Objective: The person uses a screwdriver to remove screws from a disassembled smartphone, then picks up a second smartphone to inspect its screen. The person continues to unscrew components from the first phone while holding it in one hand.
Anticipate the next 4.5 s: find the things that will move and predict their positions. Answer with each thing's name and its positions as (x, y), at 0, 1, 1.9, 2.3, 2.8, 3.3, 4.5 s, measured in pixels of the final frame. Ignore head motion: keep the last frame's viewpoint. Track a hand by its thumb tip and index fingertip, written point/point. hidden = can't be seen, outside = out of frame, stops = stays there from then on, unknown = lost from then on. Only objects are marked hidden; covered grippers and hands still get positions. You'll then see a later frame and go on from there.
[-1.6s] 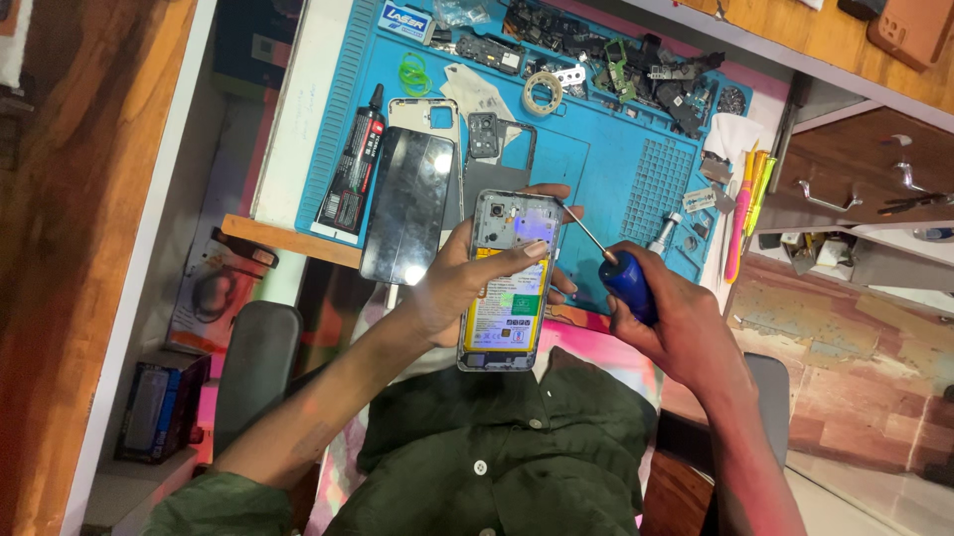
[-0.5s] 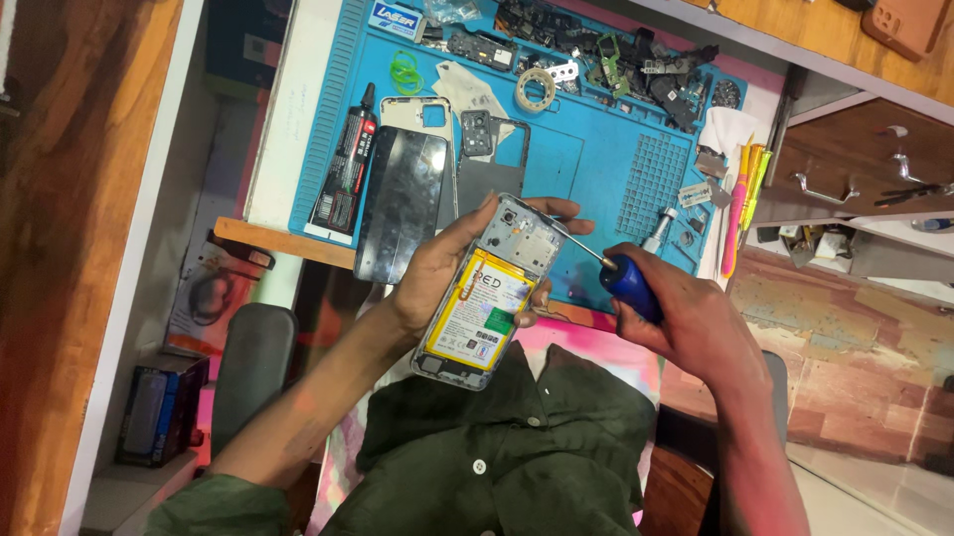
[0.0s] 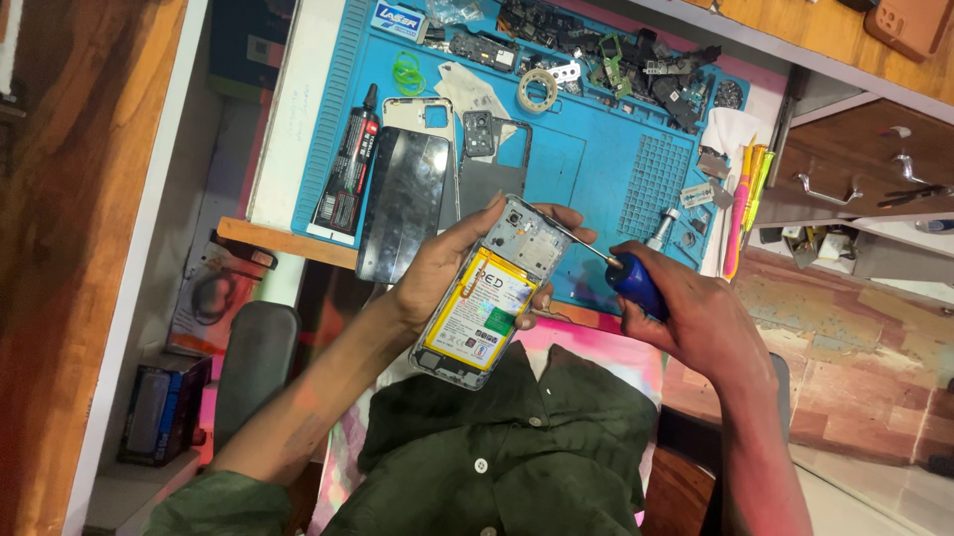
blue electric screwdriver: (637, 286) (642, 288) (636, 291) (639, 292) (632, 290) (628, 287) (610, 294)
left hand: (495, 190)/(574, 219) (494, 193)/(573, 222) (487, 194)/(577, 217) (496, 198)/(583, 229) (489, 194)/(571, 218) (498, 196)/(575, 237) (531, 240)/(549, 223)
right hand: (616, 308)/(624, 249) (622, 311)/(630, 249) (616, 309)/(620, 253) (617, 305)/(630, 255) (614, 310)/(619, 245) (608, 310)/(615, 255) (593, 317)/(599, 259)

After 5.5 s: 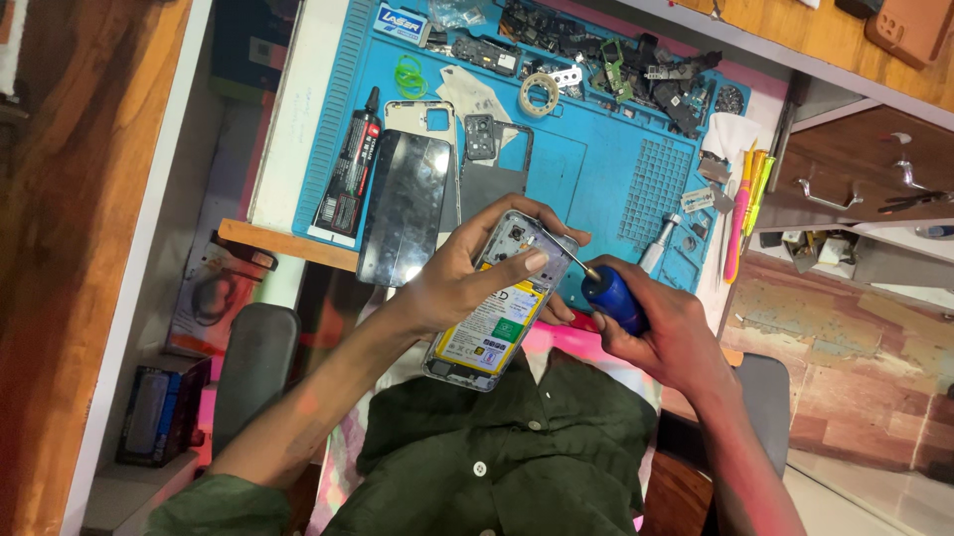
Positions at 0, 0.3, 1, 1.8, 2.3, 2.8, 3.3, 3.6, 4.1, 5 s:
opened smartphone with yellow-edged battery: (499, 302) (500, 308) (492, 311) (499, 312) (561, 305) (591, 306) (644, 283) stops
blue electric screwdriver: (614, 301) (670, 295) (602, 303) (628, 318) (668, 330) (614, 297) (592, 295) (572, 319) (574, 336) (523, 336)
double-edge razor blade: (696, 199) (696, 199) (696, 199) (696, 199) (696, 199) (696, 199) (696, 199) (702, 190) (710, 174) (642, 397)
left hand: (539, 259)/(555, 229) (528, 252)/(547, 222) (542, 250)/(555, 248) (542, 266)/(546, 219) (580, 237)/(566, 217) (585, 236)/(580, 205) (629, 279)/(617, 225) (609, 319)/(611, 274) (622, 355)/(617, 318) (563, 387)/(567, 355)
right hand: (599, 319)/(602, 263) (633, 306)/(641, 259) (589, 324)/(591, 268) (613, 332)/(600, 267) (690, 266)/(654, 273) (619, 277)/(627, 210) (664, 264)/(662, 219) (689, 224)/(690, 193) (727, 187)/(722, 173) (649, 391)/(628, 367)

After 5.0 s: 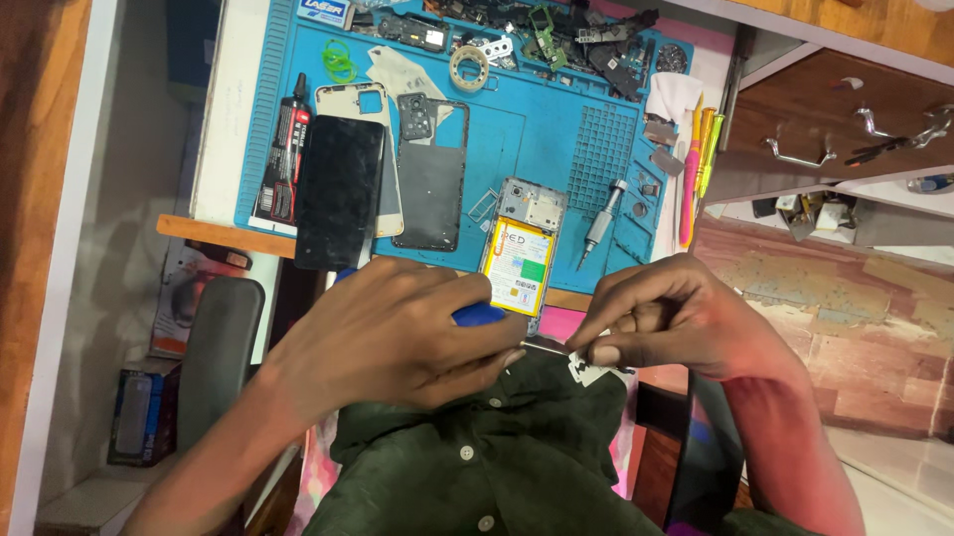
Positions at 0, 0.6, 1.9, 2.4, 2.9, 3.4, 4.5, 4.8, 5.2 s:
opened smartphone with yellow-edged battery: (522, 256) (522, 256) (522, 256) (522, 256) (522, 256) (522, 256) (492, 343) (493, 345) (488, 339)
blue electric screwdriver: (465, 314) (451, 308) (489, 394) (419, 370) (520, 326) (650, 308) (641, 354) (633, 352) (646, 360)
double-edge razor blade: (589, 368) (673, 213) (655, 168) stops
left hand: (507, 363)/(511, 331) (490, 344)/(484, 318) (534, 403)/(527, 387) (476, 362)/(470, 351) (544, 310)/(543, 244) (527, 252)/(489, 193) (517, 337)/(554, 229) (513, 337)/(550, 231) (505, 333)/(542, 224)
right hand: (606, 363)/(585, 340) (692, 219)/(685, 198) (633, 356)/(635, 349) (836, 236)/(858, 224) (772, 255)/(748, 265) (622, 288)/(626, 269) (625, 375)/(623, 306) (619, 374)/(617, 306) (633, 383)/(630, 320)

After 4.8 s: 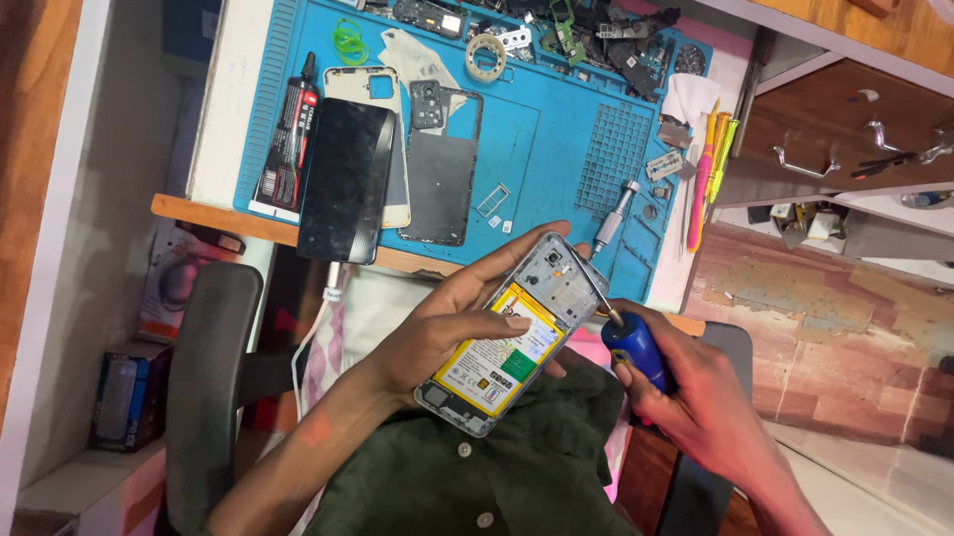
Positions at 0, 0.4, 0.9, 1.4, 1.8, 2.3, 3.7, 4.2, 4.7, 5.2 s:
opened smartphone with yellow-edged battery: (511, 337) (504, 329) (503, 336) (497, 328) (499, 351) (545, 243) (459, 184) (484, 195) stops
blue electric screwdriver: (635, 351) (647, 360) (645, 356) (650, 363) (701, 345) (634, 336) (600, 375) (600, 364) stops
left hand: (520, 331)/(560, 224) (513, 327)/(553, 217) (511, 329)/(553, 231) (502, 320)/(544, 219) (509, 316)/(570, 249) (533, 346)/(519, 241) (513, 247)/(462, 159) (528, 261)/(491, 175) stops
right hand: (621, 373)/(620, 304) (633, 383)/(633, 319) (627, 377)/(631, 316) (636, 386)/(639, 324) (672, 356)/(673, 297) (596, 327)/(619, 276) (578, 383)/(567, 326) (578, 373)/(570, 312) (583, 380)/(578, 315) (587, 374)/(588, 310)

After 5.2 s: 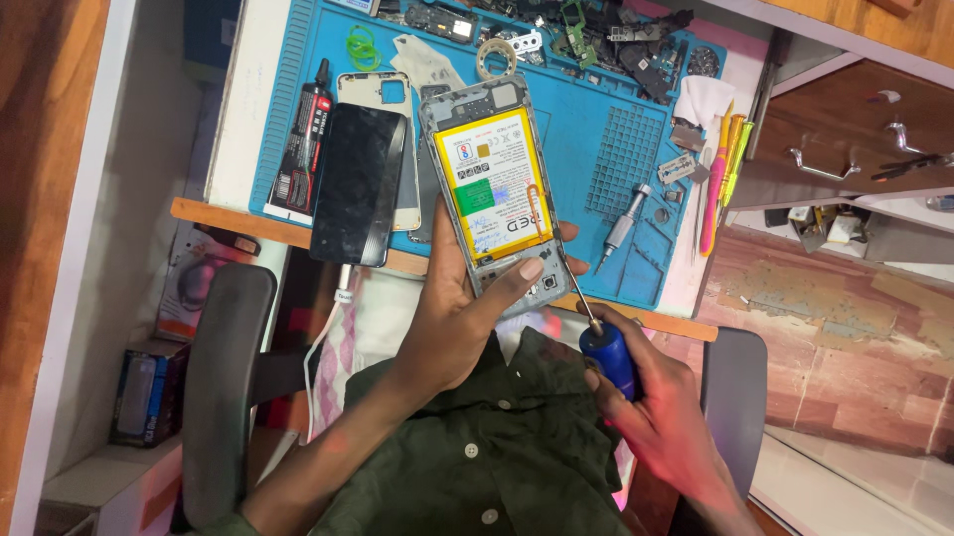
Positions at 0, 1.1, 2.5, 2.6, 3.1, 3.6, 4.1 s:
opened smartphone with yellow-edged battery: (495, 197) (510, 205) (518, 216) (515, 213) (514, 213) (519, 248) (498, 219)
blue electric screwdriver: (608, 363) (609, 366) (617, 361) (614, 363) (609, 366) (742, 332) (607, 370)
left hand: (537, 268)/(503, 176) (545, 280)/(522, 184) (537, 294)/(517, 189) (536, 290)/(514, 187) (535, 291)/(510, 183) (541, 316)/(511, 197) (527, 296)/(494, 185)
right hand: (592, 377)/(595, 313) (590, 377)/(595, 315) (596, 376)/(609, 312) (594, 379)/(603, 309) (592, 378)/(589, 321) (720, 325)/(716, 276) (589, 382)/(582, 330)

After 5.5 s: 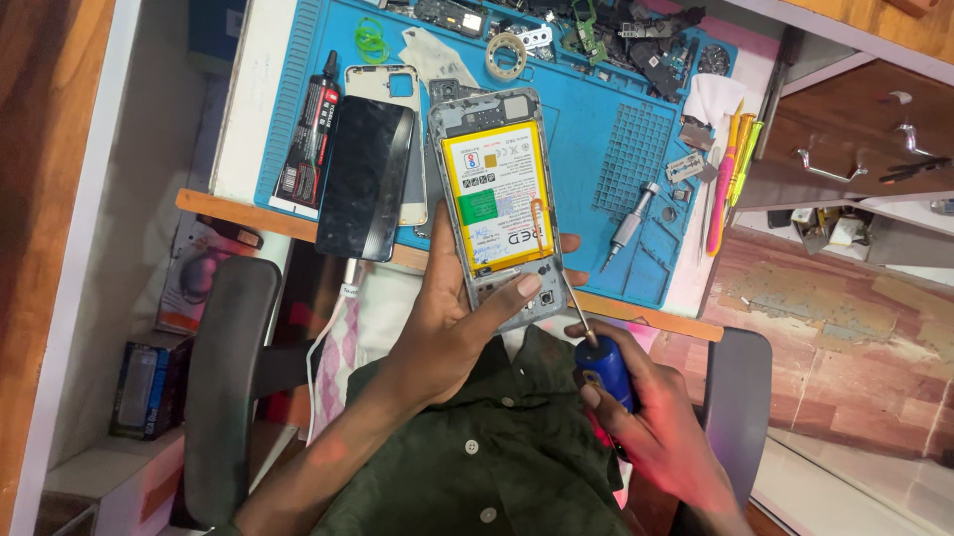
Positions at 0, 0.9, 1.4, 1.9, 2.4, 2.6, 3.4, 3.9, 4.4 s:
opened smartphone with yellow-edged battery: (498, 210) (486, 211) (496, 224) (498, 236) (501, 238) (501, 242) (514, 276) stops
blue electric screwdriver: (605, 378) (607, 389) (618, 355) (603, 362) (602, 358) (603, 358) (609, 356) (605, 357) (613, 364)
left hand: (534, 282)/(485, 171) (523, 264)/(462, 152) (525, 231)/(509, 164) (535, 235)/(514, 162) (535, 232)/(515, 164) (537, 235)/(518, 166) (536, 252)/(527, 182) (541, 244)/(535, 184) (543, 244)/(539, 186)
right hand: (586, 388)/(578, 333) (603, 386)/(569, 324) (607, 356)/(576, 297) (590, 381)/(574, 314) (586, 372)/(572, 315) (584, 370)/(569, 314) (592, 372)/(580, 302) (587, 365)/(579, 307) (592, 374)/(581, 314)

